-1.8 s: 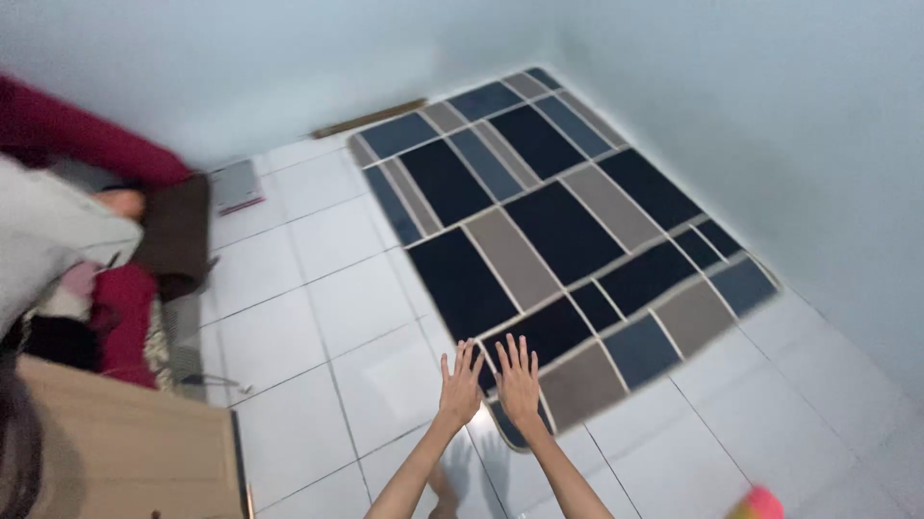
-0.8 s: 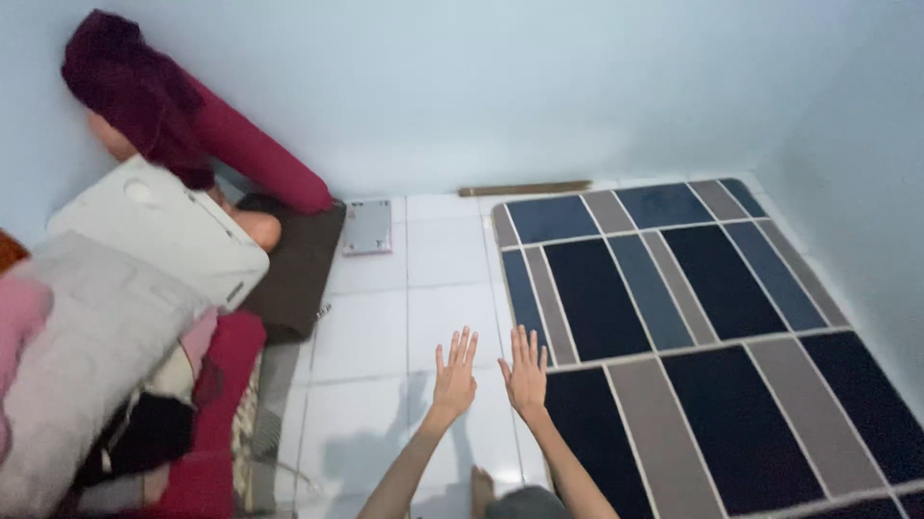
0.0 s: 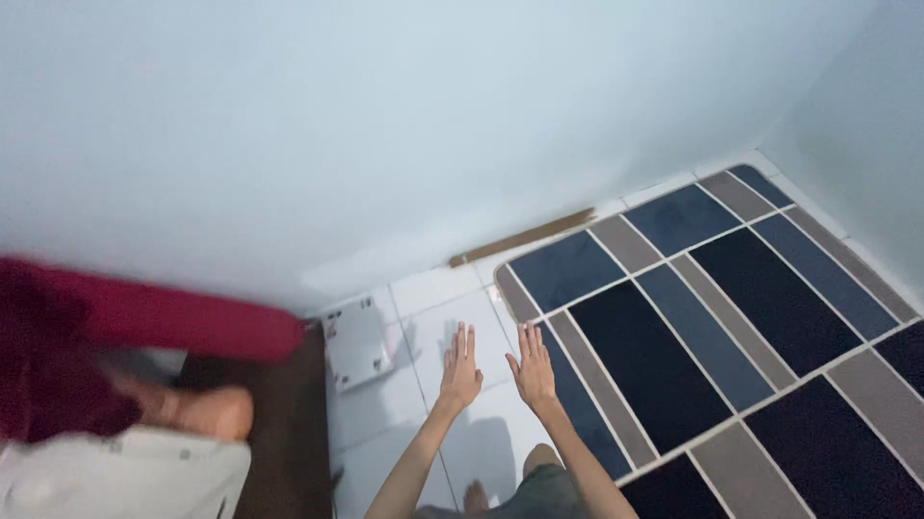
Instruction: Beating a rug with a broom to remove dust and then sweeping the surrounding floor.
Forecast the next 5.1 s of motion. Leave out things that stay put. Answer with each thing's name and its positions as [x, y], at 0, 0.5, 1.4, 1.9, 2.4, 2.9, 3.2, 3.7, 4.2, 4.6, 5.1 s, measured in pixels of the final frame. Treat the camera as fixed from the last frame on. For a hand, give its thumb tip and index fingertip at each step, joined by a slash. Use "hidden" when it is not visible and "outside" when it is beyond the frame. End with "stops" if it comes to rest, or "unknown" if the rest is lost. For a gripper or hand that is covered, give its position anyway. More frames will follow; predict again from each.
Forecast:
brown stick broom: [523, 238] [523, 238] [523, 238] [533, 237] [573, 272] [605, 266] [631, 254] [636, 255] [579, 311] [657, 390] [580, 329]
left hand: [478, 370]/[468, 325] [474, 252]/[474, 229] [453, 270]/[453, 256] [459, 270]/[459, 266] [476, 271]/[478, 269] [507, 266]/[521, 270] [529, 281]/[540, 286] [557, 301]/[566, 310] [564, 275]/[554, 260] [583, 311]/[586, 291] [617, 327]/[625, 312]
right hand: [505, 353]/[522, 323] [511, 237]/[526, 220] [490, 258]/[494, 258] [493, 265]/[496, 269] [527, 279]/[523, 278] [543, 271]/[551, 276] [555, 273]/[564, 277] [587, 293]/[607, 292] [570, 364]/[590, 362] [627, 430]/[634, 441] [579, 382]/[591, 384]

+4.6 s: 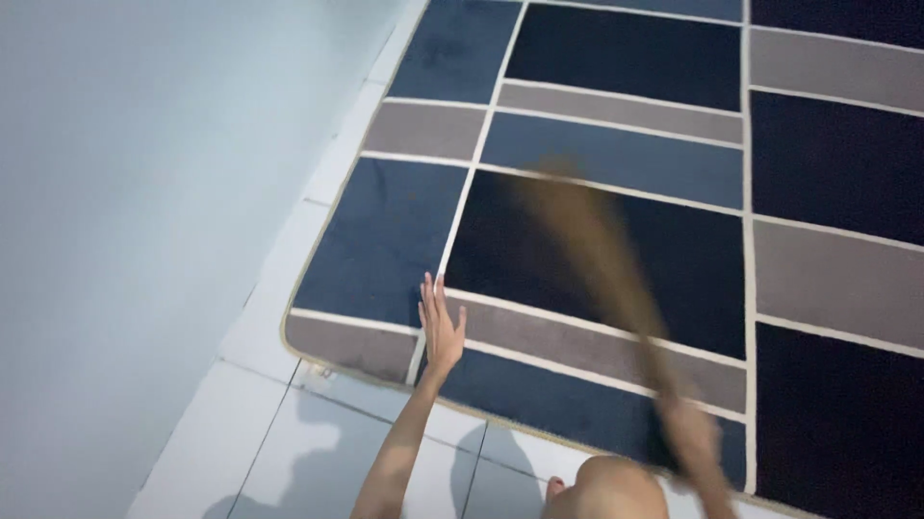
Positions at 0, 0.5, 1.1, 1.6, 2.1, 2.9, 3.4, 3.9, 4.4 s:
brown stick broom: [628, 303] [481, 322] [621, 280] [729, 287] [470, 330] [720, 393] [695, 334] outside [584, 305]
left hand: [464, 305]/[439, 275] [522, 280]/[513, 250] [615, 258]/[623, 226] [607, 279]/[621, 252] [516, 259]/[519, 237] [713, 356]/[741, 336] [786, 384]/[823, 363] [821, 424]/[860, 408] [751, 356]/[782, 336]
right hand: [657, 392]/[672, 393] [546, 393]/[559, 374] [622, 386]/[619, 404] [700, 351]/[728, 355] [552, 387]/[555, 370] outside [819, 518]/[791, 512] outside [633, 403]/[642, 391]

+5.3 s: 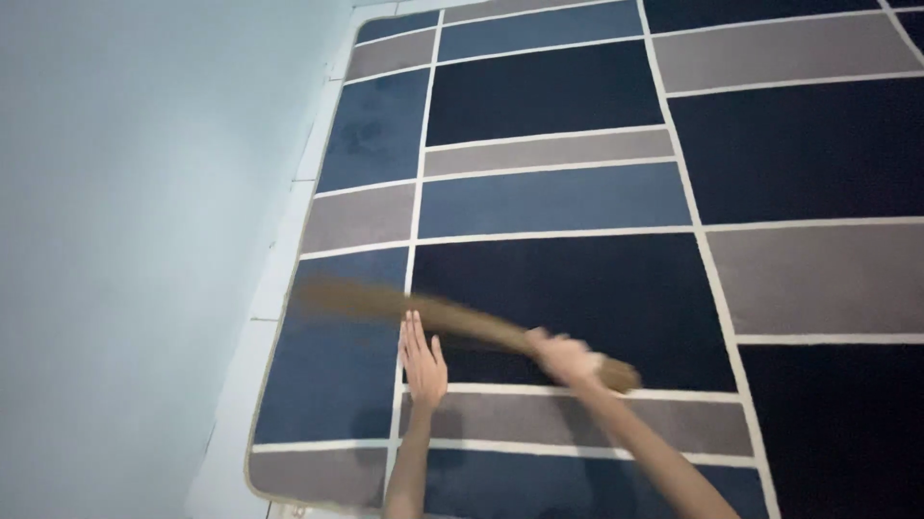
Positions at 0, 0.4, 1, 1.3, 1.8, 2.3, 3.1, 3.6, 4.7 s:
brown stick broom: [462, 323] [773, 228] [568, 194] [638, 182] [750, 185] [490, 193] [554, 152] [475, 124] [524, 139]
left hand: [435, 335]/[413, 310] [455, 297]/[442, 268] [466, 290]/[429, 243] [495, 271]/[468, 225] [499, 275]/[467, 216] [497, 273]/[464, 215] [486, 258]/[460, 206] [478, 222]/[460, 180] [471, 214]/[459, 188]
right hand: [542, 350]/[553, 337] [739, 291]/[750, 314] [604, 248]/[618, 255] [625, 230]/[637, 244] [709, 227]/[727, 230] [562, 227]/[573, 231] [589, 201]/[606, 207] [506, 174]/[519, 183] [559, 180]/[560, 200]

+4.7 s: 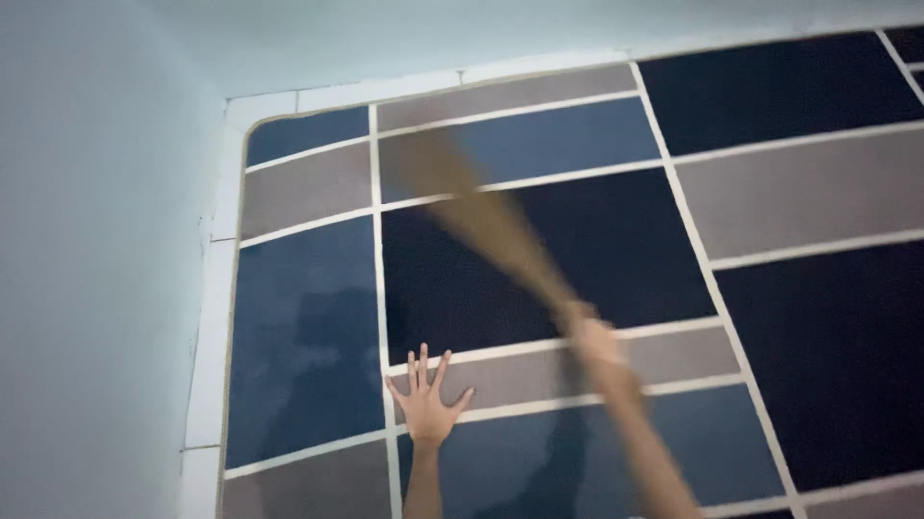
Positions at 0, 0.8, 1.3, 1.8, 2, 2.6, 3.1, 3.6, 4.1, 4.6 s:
brown stick broom: [520, 259] [742, 378] [687, 399] outside outside outside outside outside outside outside
left hand: [473, 394]/[449, 353] [499, 412]/[496, 375] [704, 508]/[761, 474] outside outside outside outside outside outside outside
right hand: [579, 325]/[579, 342] [760, 490]/[765, 512] outside outside outside outside outside outside outside outside

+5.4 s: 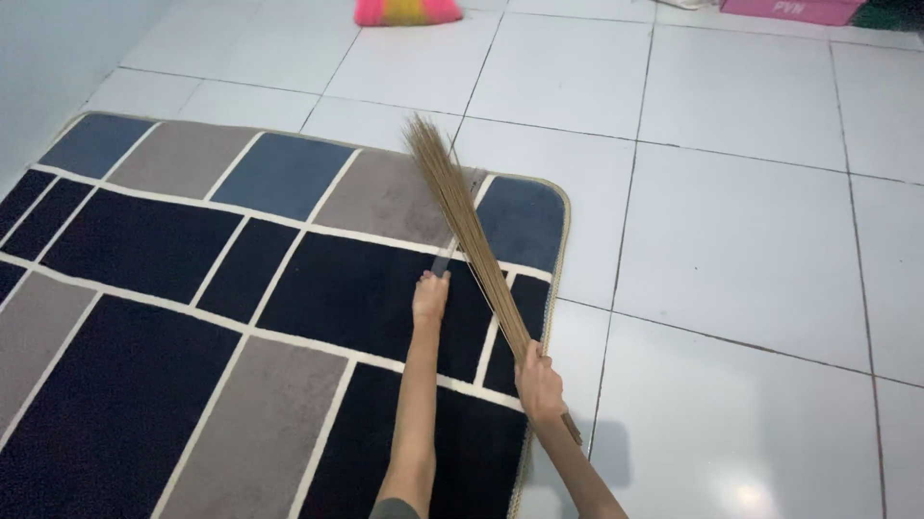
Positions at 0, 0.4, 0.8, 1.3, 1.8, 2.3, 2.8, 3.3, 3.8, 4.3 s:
brown stick broom: [488, 274] [488, 275] [371, 403] [513, 404] [432, 447] [493, 429] [472, 365] [427, 454] [459, 303] outside
metal ruler: [453, 238] [430, 306] [201, 475] outside outside outside outside outside outside hidden
left hand: [439, 276]/[443, 269] [438, 359]/[425, 345] [322, 413]/[330, 410] [305, 479]/[301, 477] [394, 441]/[395, 421] [352, 463]/[348, 456] [386, 422]/[382, 415] [284, 473]/[281, 456] [292, 426]/[293, 416] outside
right hand: [518, 361]/[539, 346] [514, 353]/[532, 341] [473, 489]/[482, 454] [623, 467]/[622, 436] [544, 506]/[537, 465] [593, 488]/[592, 458] [554, 448]/[564, 429] [513, 492]/[523, 479] [526, 400]/[545, 371] outside

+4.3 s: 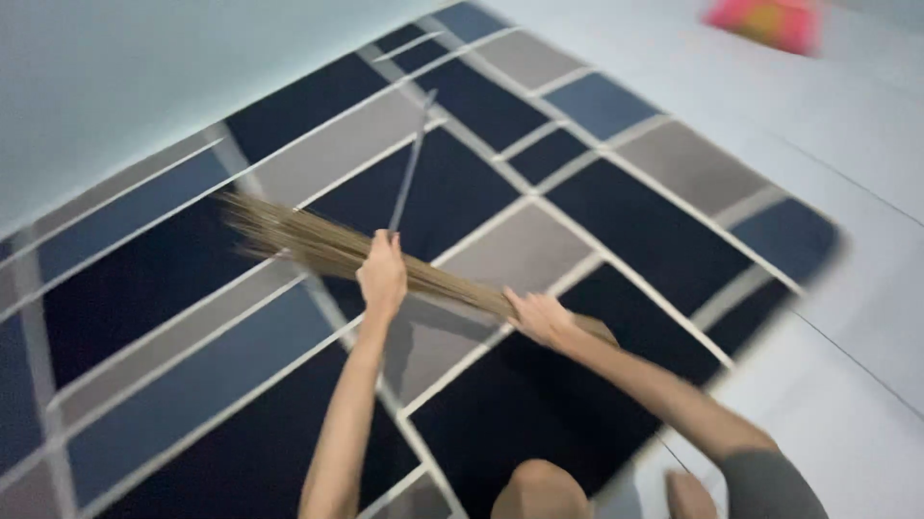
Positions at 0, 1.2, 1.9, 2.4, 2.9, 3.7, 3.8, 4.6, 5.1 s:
brown stick broom: [426, 278] [512, 236] [709, 195] [456, 371] [763, 241] [738, 279] [735, 283] [799, 289] [351, 360]
metal ruler: [413, 166] [447, 230] [420, 289] [421, 288] [562, 249] [638, 231] [642, 229] [652, 243] [423, 279]
left hand: [394, 238]/[390, 241] [459, 274]/[445, 284] [449, 332]/[434, 339] [458, 329]/[440, 332] [563, 302]/[548, 299] [638, 292]/[623, 286] [641, 291]/[625, 285] [649, 302]/[632, 295] [465, 322]/[446, 323]
right hand: [504, 320]/[508, 288] [555, 287]/[570, 285] [703, 249]/[718, 260] [540, 384]/[535, 361] [740, 306]/[750, 317] unknown

